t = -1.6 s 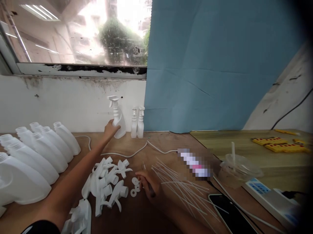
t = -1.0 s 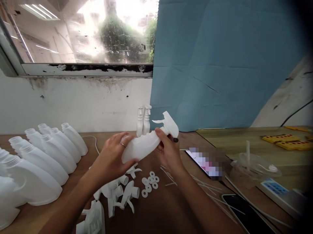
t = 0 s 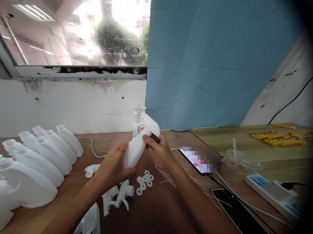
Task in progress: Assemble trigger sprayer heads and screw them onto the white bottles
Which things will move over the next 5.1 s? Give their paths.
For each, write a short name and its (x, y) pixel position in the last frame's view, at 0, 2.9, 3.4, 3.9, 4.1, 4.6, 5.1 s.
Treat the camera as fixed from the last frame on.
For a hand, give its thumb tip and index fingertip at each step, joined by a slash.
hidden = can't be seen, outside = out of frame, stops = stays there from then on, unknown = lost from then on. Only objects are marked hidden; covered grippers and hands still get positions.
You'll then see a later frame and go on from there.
white plastic bottle: (135, 150) outside outside outside outside (11, 190) (11, 190)
white trigger sprayer head: (149, 125) (159, 170) (159, 169) (162, 166) (165, 163) (172, 149) (167, 152)
small screwdriver with dark handle: (156, 138) hidden hidden hidden hidden (188, 157) (184, 156)
thin white dip tube: hidden (155, 228) (156, 226) (159, 223) (165, 216) (184, 195) hidden
left hand: (135, 165)/(134, 140) outside outside outside (7, 186)/(1, 183) (22, 180)/(18, 179) outside
right hand: (143, 136)/(144, 131) (162, 177)/(157, 175) (163, 176)/(158, 175) (166, 171)/(161, 170) (168, 168)/(163, 170) (177, 151)/(180, 158) (172, 152)/(177, 158)

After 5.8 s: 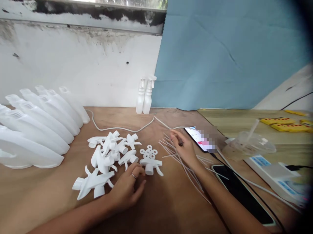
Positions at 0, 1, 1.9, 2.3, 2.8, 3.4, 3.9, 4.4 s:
white trigger sprayer head: (151, 166) (147, 172) (134, 167) (135, 168) (136, 169) (141, 178) (135, 172) (136, 173)
small screwdriver with dark handle: (178, 138) (163, 173) (166, 164) (169, 168) (164, 185) (174, 174) (164, 173) (166, 189)
left hand: (143, 183)/(146, 178) (140, 166)/(147, 166) (133, 158)/(136, 171) (134, 158)/(136, 172) (136, 160)/(136, 171) (144, 167)/(141, 175) (135, 159)/(133, 180) (137, 160)/(135, 177)
right hand: (173, 136)/(170, 130) (152, 178)/(146, 163) (167, 160)/(158, 166) (168, 165)/(159, 168) (158, 179)/(149, 178) (167, 165)/(164, 177) (157, 172)/(150, 174) (154, 190)/(142, 179)

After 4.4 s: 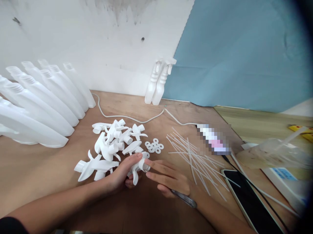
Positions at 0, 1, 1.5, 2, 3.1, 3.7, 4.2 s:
white trigger sprayer head: (140, 165) (143, 167) (131, 173) (126, 168) stops
white trigger sprayer head: (158, 66) (158, 66) (158, 66) (158, 66) (158, 66) (156, 67) (178, 63)
small screwdriver with dark handle: (175, 192) (185, 176) hidden hidden (171, 162) (172, 162) (199, 157)
left hand: (142, 153)/(138, 170) (146, 163)/(146, 166) (138, 182)/(134, 175) (130, 173)/(128, 164) (133, 155)/(137, 149) (155, 96)/(147, 85) (144, 107)/(146, 92)
right hand: (160, 189)/(148, 176) (171, 161)/(162, 150) unknown

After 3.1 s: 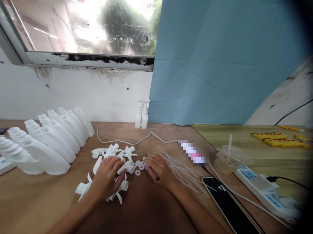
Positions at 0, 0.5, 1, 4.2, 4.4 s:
white plastic bottle: (138, 118) (139, 118) (135, 123) (36, 171) (36, 171)
white trigger sprayer head: (140, 103) (140, 104) (148, 105) (174, 140) (160, 143)
small screwdriver with dark handle: (153, 171) (155, 173) (168, 163) (180, 146) (171, 152)
left hand: (124, 168)/(126, 163) (142, 123)/(135, 115) (132, 132)/(132, 122) unknown
right hand: (149, 167)/(144, 163) (148, 167)/(146, 167) (159, 156)/(156, 152) (173, 144)/(173, 137) (163, 146)/(163, 140)

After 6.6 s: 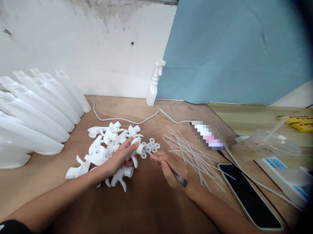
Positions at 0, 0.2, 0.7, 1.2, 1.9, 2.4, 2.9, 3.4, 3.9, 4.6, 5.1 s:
white trigger sprayer head: (137, 148) (138, 148) (139, 151) (135, 149) (135, 147) (135, 140) (127, 140) (123, 139) (121, 140) hidden hidden
small screwdriver with dark handle: (174, 173) (175, 168) (175, 158) (165, 156) (159, 173) (175, 165) (211, 149) (218, 153) (196, 136) (192, 151) (194, 151)
left hand: (140, 142)/(138, 146) (141, 143)/(139, 147) (142, 144)/(139, 151) (138, 140)/(135, 151) (137, 138)/(135, 151) (135, 137)/(136, 142) (131, 141)/(131, 135) (127, 141)/(127, 136) (127, 142)/(128, 135) (151, 103)/(148, 96) (159, 96)/(152, 87)
right hand: (162, 162)/(150, 157) (165, 157)/(153, 158) (167, 150)/(158, 156) (162, 150)/(150, 154) (149, 172)/(141, 161) (164, 162)/(155, 147) (199, 140)/(183, 153) (204, 146)/(199, 160) (183, 131)/(182, 143) (182, 142)/(178, 153) (185, 142)/(178, 149)

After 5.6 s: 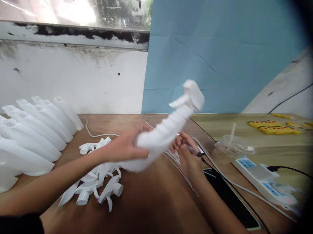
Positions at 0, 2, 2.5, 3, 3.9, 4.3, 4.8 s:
white plastic bottle: (153, 143) hidden (12, 177) stops
white trigger sprayer head: (191, 96) (168, 133) (165, 133) (157, 131) (121, 161) (121, 158) (122, 160)
small screwdriver with dark handle: (192, 150) (180, 141) (177, 139) (168, 144) (154, 161) (149, 180) (156, 166)
right hand: (180, 145)/(174, 133) (173, 134)/(174, 138) (166, 136)/(167, 139) (159, 140)/(159, 132) (149, 155)/(139, 164) (137, 170)/(134, 175) (142, 159)/(141, 171)

